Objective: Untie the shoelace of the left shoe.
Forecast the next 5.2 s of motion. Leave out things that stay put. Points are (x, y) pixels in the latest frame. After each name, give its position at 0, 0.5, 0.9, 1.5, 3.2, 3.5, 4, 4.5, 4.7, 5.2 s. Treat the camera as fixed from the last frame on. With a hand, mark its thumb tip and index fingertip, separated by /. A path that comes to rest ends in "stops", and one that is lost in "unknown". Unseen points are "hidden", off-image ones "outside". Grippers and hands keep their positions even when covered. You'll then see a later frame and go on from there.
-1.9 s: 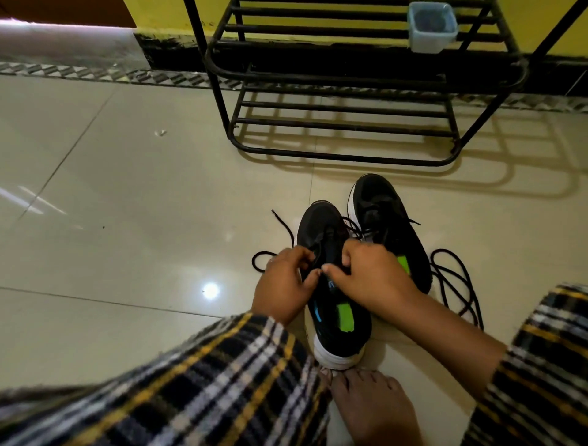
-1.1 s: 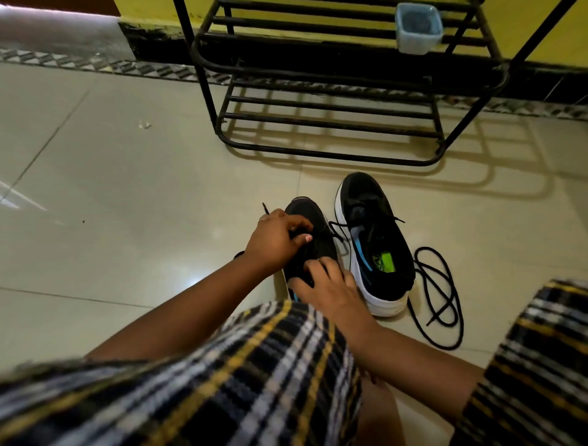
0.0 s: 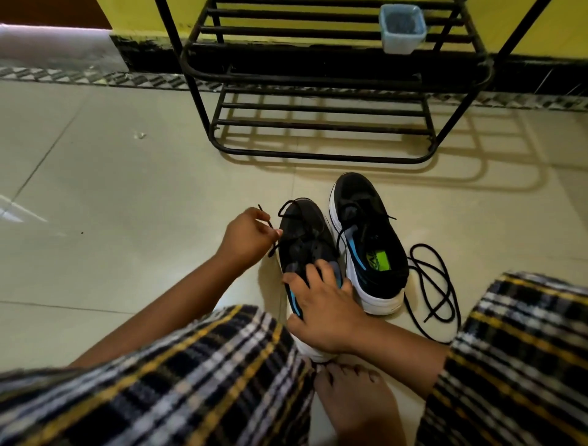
black sneaker with white sole: (308, 262) (313, 257) (311, 258) (309, 257) (303, 260) (305, 259) (316, 279) (315, 275) stops
black shoelace: (280, 223) (297, 220) (303, 221) (294, 202) (273, 138) (282, 209) (288, 223) (285, 224) (289, 228) (364, 176)
left hand: (281, 229)/(271, 220) (311, 238)/(304, 239) (304, 212)/(302, 224) (304, 213)/(293, 220) (263, 128)/(276, 132) (273, 219)/(277, 230) (323, 257)/(295, 248) (312, 285)/(307, 246) (307, 285)/(320, 260) (307, 285)/(323, 259)
right hand: (287, 309)/(283, 267) (283, 315)/(284, 273) (293, 309)/(284, 269) (289, 308)/(284, 269) (295, 315)/(287, 276) (287, 315)/(283, 274) (320, 236)/(325, 230) (326, 241)/(326, 231) (323, 231)/(323, 230) (385, 128)/(372, 131)

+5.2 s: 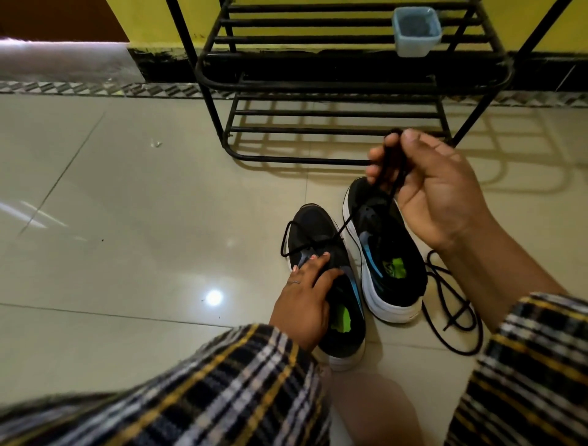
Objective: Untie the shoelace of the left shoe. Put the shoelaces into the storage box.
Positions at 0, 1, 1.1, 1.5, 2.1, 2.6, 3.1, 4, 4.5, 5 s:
black sneaker with white sole: (329, 280) (328, 279) (329, 278) (328, 279) (328, 280) (327, 280) (328, 279) (329, 270) (330, 271) (329, 263)
black shoelace: (381, 184) (397, 186) (425, 182) (359, 243) (402, 191) (447, 199) (369, 238) hidden hidden (475, 277)
black shoelace: (454, 305) (454, 305) (454, 305) (454, 305) (454, 305) (454, 305) (454, 305) (454, 305) (457, 288) (458, 283)
left hand: (323, 293)/(338, 266) (320, 297)/(335, 270) (319, 299)/(335, 270) (319, 299)/(335, 269) (320, 296)/(334, 272) (320, 297)/(334, 271) (320, 294)/(334, 272) (330, 283)/(346, 259) (344, 283)/(315, 251) (325, 267)/(313, 240)
right hand: (403, 135)/(390, 139) (424, 148)/(408, 166) (452, 138)/(435, 153) (373, 244)/(373, 232) (402, 180)/(389, 191) (437, 169)/(434, 183) (388, 255)/(381, 209) unknown

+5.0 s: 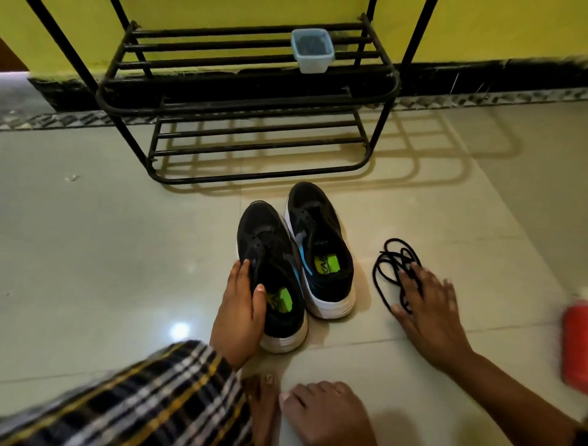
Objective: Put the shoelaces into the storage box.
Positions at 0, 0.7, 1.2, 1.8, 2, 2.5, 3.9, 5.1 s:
black sneaker with white sole: (272, 276) (272, 248) (271, 245) (271, 236) stops
black sneaker with white sole: (320, 250) (324, 241) (323, 239) (326, 230) stops
black shoelace: (397, 274) (409, 275) stops
bundle of black shoelaces: hidden hidden hidden hidden hidden (312, 55) (238, 371) (243, 372)
small white plastic box: (312, 55) (312, 55) (312, 55) (312, 50) (313, 53) (315, 86) (273, 356) (282, 355)
translucent blue lid: (312, 43) (312, 43) (312, 43) (312, 41) (312, 43) (315, 84) (273, 353) (286, 351)
left hand: (258, 282)/(245, 256) (258, 246)/(250, 224) (265, 226)/(258, 213) (301, 68)/(301, 43) (305, 79)/(305, 44) (309, 134)/(313, 98) (270, 374)/(256, 331) (282, 375)/(278, 328)
right hand: (394, 300)/(402, 273) (330, 275)/(326, 253) (334, 262)/(321, 225) (329, 46)/(329, 35) (331, 51)/(324, 49) (336, 110)/(348, 100) (288, 342)/(288, 325) (268, 345)/(263, 325)

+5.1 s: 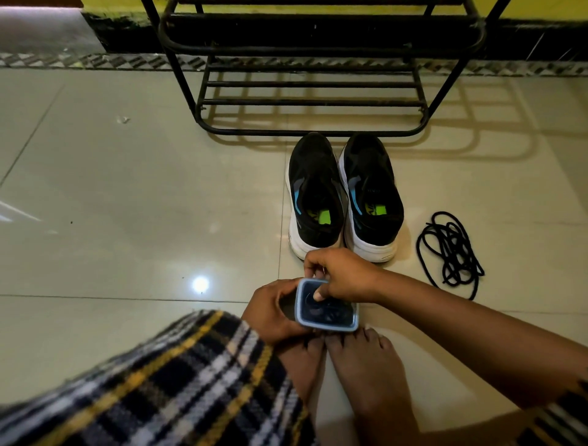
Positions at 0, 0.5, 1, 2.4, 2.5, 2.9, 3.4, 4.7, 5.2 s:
black shoelace: (450, 253) (450, 253) (450, 253) (450, 253) (450, 253) (450, 253) (450, 253) (433, 247) (377, 256)
bundle of black shoelaces: (327, 308) (327, 308) (327, 308) (335, 299) (331, 298) (235, 228) (237, 228) (227, 230) (227, 230)
small white plastic box: (326, 306) (328, 304) (314, 294) (326, 297) (325, 297) (317, 297) stops
translucent blue lid: (327, 304) (328, 303) (367, 295) (401, 289) stops
left hand: (326, 324)/(325, 281) (324, 319)/(320, 277) (312, 321)/(296, 264) (325, 301)/(320, 289) (327, 292)/(326, 281) (218, 219)/(221, 214) (216, 232)/(219, 221) (277, 289)/(277, 269) (277, 288)/(278, 266)
right hand: (311, 297)/(307, 277) (317, 294)/(313, 283) (372, 301)/(372, 296) (342, 297)/(346, 297) (343, 296)/(348, 297) (345, 295)/(347, 295) (348, 287)/(345, 288) (448, 259)/(446, 251) (372, 258)/(383, 240)

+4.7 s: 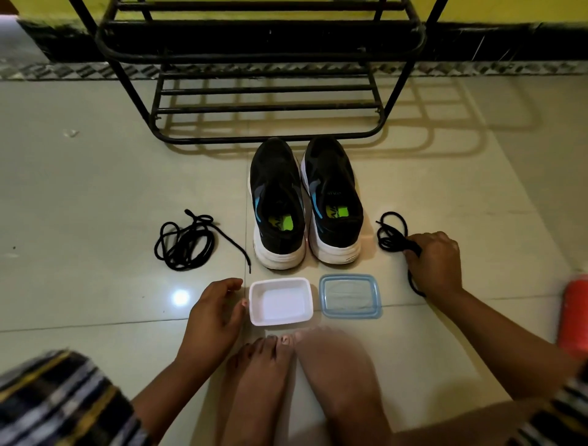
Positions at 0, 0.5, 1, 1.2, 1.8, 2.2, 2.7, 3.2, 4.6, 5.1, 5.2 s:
black shoelace: (400, 243) (338, 259) (265, 291) (265, 299) (283, 303) (295, 301) (283, 305) (281, 300) (293, 313) stops
small white plastic box: (281, 301) (281, 301) (277, 308) (276, 308) (284, 300) (291, 299) (287, 299) (285, 300) (293, 311) stops
translucent blue lid: (350, 296) (350, 296) (350, 296) (350, 296) (350, 296) (350, 296) (350, 296) (350, 296) (350, 296) (336, 303) (344, 298)
left hand: (242, 300)/(241, 280) (242, 300)/(241, 277) (253, 307)/(252, 284) (255, 310)/(261, 285) (266, 314)/(277, 294) (263, 333)/(270, 326) (283, 302)/(280, 299) (274, 318)/(280, 311) (284, 312)/(286, 305) stops
right hand: (410, 255)/(408, 247) (331, 261)/(339, 243) (286, 304)/(286, 299) (283, 308)/(288, 312) (293, 315)/(283, 297) (318, 306)/(304, 265) (288, 310)/(272, 283) (295, 319)/(276, 303) (313, 311)/(295, 311) (366, 315)/(349, 281) (377, 302)/(357, 280)

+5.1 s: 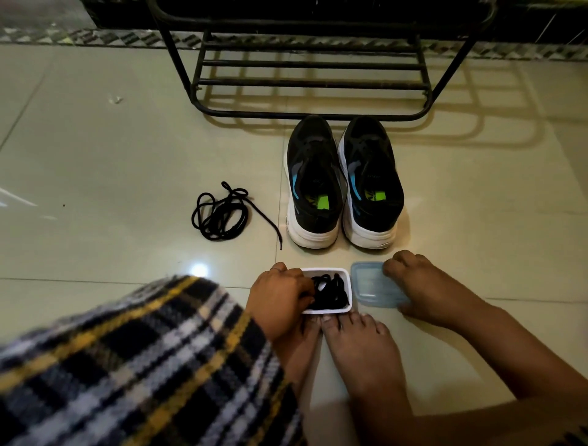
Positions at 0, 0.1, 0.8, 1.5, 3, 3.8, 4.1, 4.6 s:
translucent blue lid: (379, 283) (388, 279) (336, 288) (324, 288) (320, 285) (327, 256) (324, 266) (317, 286)
left hand: (314, 292)/(315, 287) (315, 291)/(316, 285) (315, 294)/(313, 293) (296, 286)/(292, 282) (308, 312)/(303, 253) (326, 311)/(328, 303) (308, 288)/(313, 283) (292, 297)/(289, 283)
right hand: (396, 302)/(381, 267) (410, 290)/(389, 266) (350, 273)/(341, 264) (339, 268)/(336, 265) (336, 308)/(329, 250) (343, 278)/(338, 256) (343, 295)/(336, 254) (335, 315)/(324, 255)

